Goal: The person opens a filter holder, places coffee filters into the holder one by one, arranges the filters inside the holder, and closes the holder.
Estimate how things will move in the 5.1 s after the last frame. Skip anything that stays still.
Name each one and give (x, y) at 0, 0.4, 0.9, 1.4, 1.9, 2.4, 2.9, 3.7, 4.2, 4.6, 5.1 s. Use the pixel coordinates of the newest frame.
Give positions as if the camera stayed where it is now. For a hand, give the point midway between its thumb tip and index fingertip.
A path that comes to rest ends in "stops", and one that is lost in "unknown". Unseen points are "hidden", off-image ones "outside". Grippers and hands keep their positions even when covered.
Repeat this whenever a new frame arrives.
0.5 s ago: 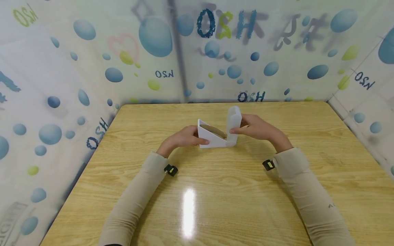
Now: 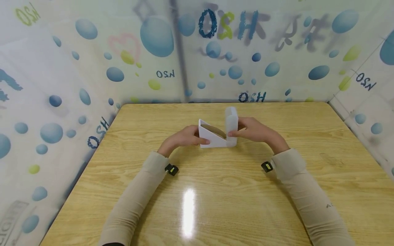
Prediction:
right hand: (225, 131) (224, 132) (222, 133) (222, 134) (221, 134) (222, 135) (221, 137) stops

